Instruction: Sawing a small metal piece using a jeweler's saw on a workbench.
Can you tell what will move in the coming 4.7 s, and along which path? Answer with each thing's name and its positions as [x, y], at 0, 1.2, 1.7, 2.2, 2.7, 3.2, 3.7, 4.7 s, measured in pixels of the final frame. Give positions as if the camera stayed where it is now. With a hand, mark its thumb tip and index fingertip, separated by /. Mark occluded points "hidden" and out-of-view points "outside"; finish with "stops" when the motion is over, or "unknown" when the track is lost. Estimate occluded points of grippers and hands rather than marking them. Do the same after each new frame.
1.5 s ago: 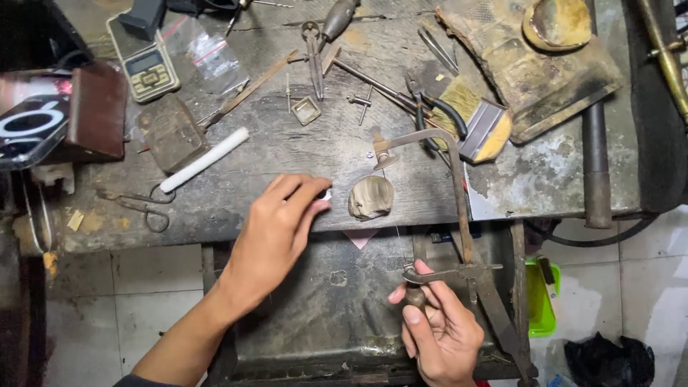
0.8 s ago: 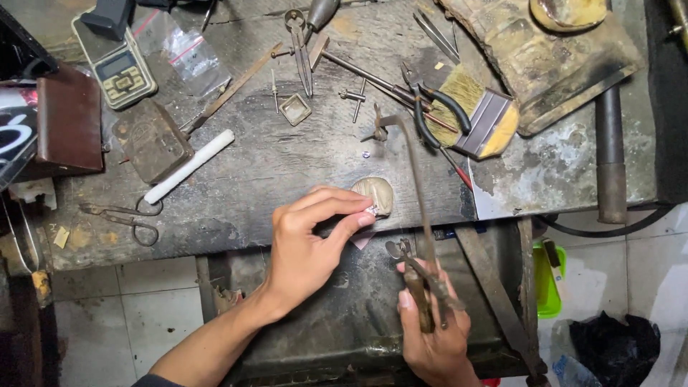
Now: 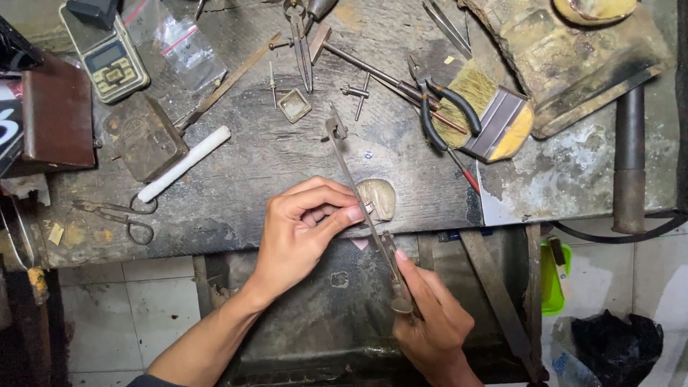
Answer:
jeweler's saw with wooden handle: [371, 220] [362, 222] [362, 223] [372, 227] [398, 244] [406, 244] [407, 225] [429, 239]
left hand: [362, 213]/[361, 209] [360, 210]/[351, 217] [361, 210]/[351, 219] [362, 211]/[359, 212] stops
right hand: [403, 279]/[399, 257] [395, 275]/[396, 254] [396, 277]/[397, 255] [406, 280]/[402, 263] [414, 302]/[418, 281] [415, 302]/[416, 281] [406, 282]/[410, 264] [420, 303]/[418, 286]

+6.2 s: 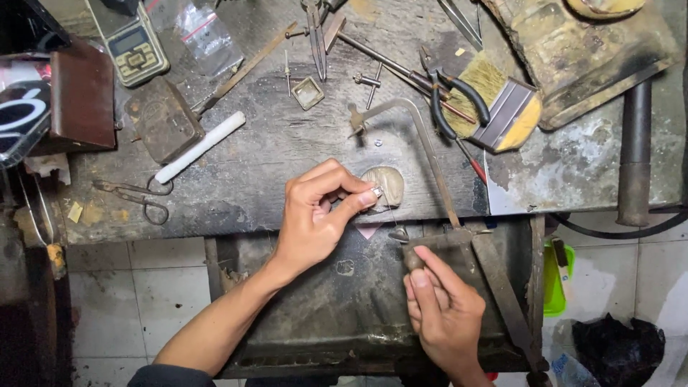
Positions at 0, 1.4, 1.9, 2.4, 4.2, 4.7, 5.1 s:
jeweler's saw with wooden handle: [439, 206] [442, 218] [446, 217] [450, 224] [342, 322] [340, 319] [336, 318]
small silver ring: [376, 192] [376, 185] [377, 183] [377, 184] [327, 192] stops
left hand: [375, 193]/[369, 193] [372, 189]/[364, 194] [372, 188]/[365, 194] [372, 188]/[364, 195] [350, 304]/[359, 321] [346, 304]/[351, 310] [340, 303]/[349, 311]
right hand: [415, 277]/[416, 248] [424, 296]/[428, 264] [425, 293]/[431, 265] [429, 299]/[436, 270] outside/[337, 379] [352, 362]/[338, 330] [349, 343]/[364, 350]

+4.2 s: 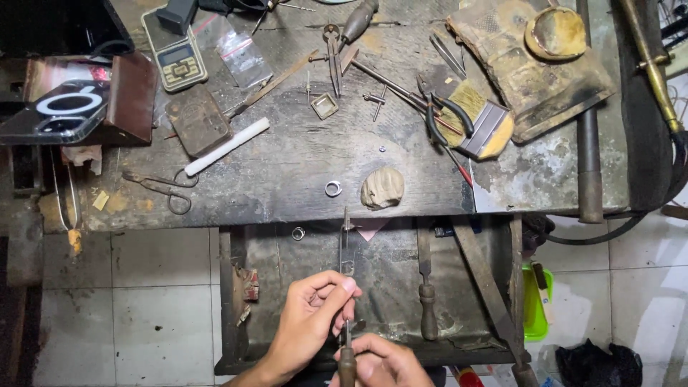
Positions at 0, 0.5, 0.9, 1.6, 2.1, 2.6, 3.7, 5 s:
jeweler's saw with wooden handle: [346, 301] [345, 297] [341, 299] [332, 299] [450, 273] [466, 287] [377, 295] [353, 302]
left hand: [354, 282]/[362, 299] [351, 283]/[355, 290] [345, 282]/[353, 291] [339, 233]/[346, 240] [439, 276]/[433, 291] [453, 297]/[442, 311] [379, 259]/[373, 278] [280, 274]/[292, 265]
right hand: [358, 386]/[339, 359] [356, 334]/[342, 307] [351, 324]/[365, 331] [353, 239]/[349, 226] [473, 281]/[463, 315] [482, 304]/[485, 310] [331, 376]/[336, 381] outside

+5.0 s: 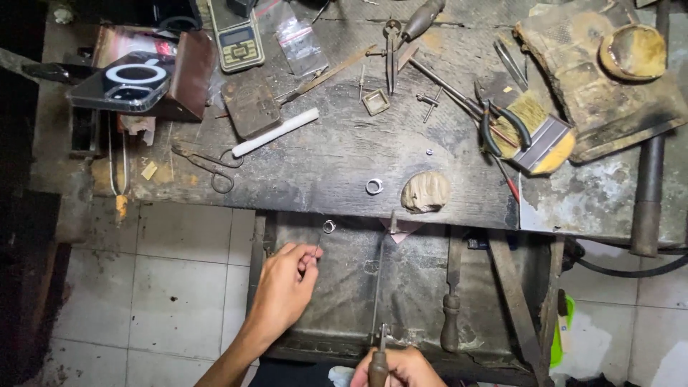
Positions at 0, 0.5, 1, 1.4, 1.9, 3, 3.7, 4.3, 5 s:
bundle of thin saw blades: [318, 243] [378, 258] [382, 247] [379, 239] [371, 234] [379, 246] [390, 245] [401, 244] [391, 252]
left hand: [310, 264]/[321, 256] [384, 269]/[388, 265] [390, 261]/[375, 259] [393, 260]/[393, 239] [391, 260]/[390, 239] [387, 255]/[386, 249] [386, 262]/[387, 253] [385, 273]/[386, 268] [387, 267]/[383, 264]
right hand: outside/[353, 385] [404, 254]/[398, 222] [408, 229]/[407, 236] [406, 223]/[405, 231] [410, 218]/[408, 227] [425, 213]/[430, 187] [420, 213]/[418, 224] [439, 214]/[434, 230] [413, 219]/[408, 229]

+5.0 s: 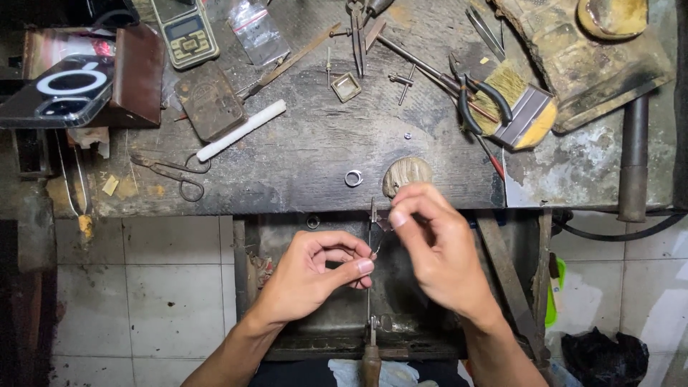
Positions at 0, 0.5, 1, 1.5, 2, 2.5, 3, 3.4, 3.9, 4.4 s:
bundle of thin saw blades: [376, 249] [363, 231] [318, 201] [273, 197] [364, 228] [365, 242] [360, 236] [356, 247] [357, 249] [318, 271]
left hand: [374, 266]/[370, 262] [366, 246]/[366, 238] [306, 196]/[303, 194] [282, 208]/[280, 194] [352, 251]/[362, 236] [346, 255]/[360, 245] [350, 254]/[354, 242] [354, 260]/[362, 246] [352, 256]/[361, 244] [341, 251]/[354, 246]
right hand: [396, 214]/[391, 224] [370, 229]/[370, 237] [332, 261]/[344, 219] [393, 278]/[385, 243] [366, 232]/[366, 233] [377, 234]/[377, 232] [372, 250]/[374, 232] [367, 268]/[372, 210] [382, 265]/[376, 228] [371, 256]/[372, 260]

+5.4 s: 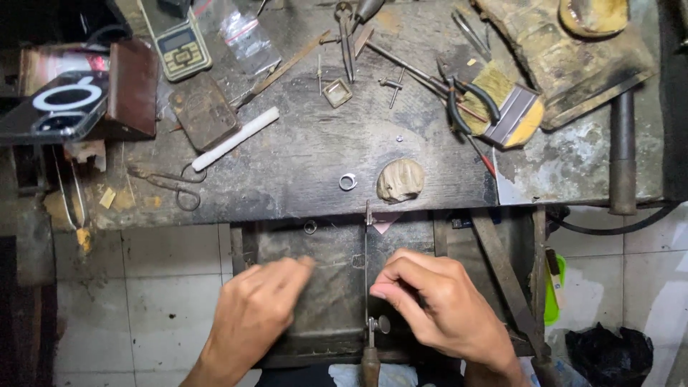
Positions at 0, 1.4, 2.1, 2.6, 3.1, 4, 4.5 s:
single thin saw blade: hidden [381, 245] [378, 236] [368, 261] [373, 266] [369, 261] [366, 259]
left hand: [288, 269]/[307, 268] [369, 233]/[378, 227] [373, 241]/[378, 237] [373, 295]/[376, 293] [375, 300]/[381, 301] [373, 296]/[378, 296] [369, 302]/[373, 300]
right hand: [375, 288]/[383, 292] [386, 269]/[403, 253] [410, 248]/[413, 241] [393, 330]/[408, 314] unknown

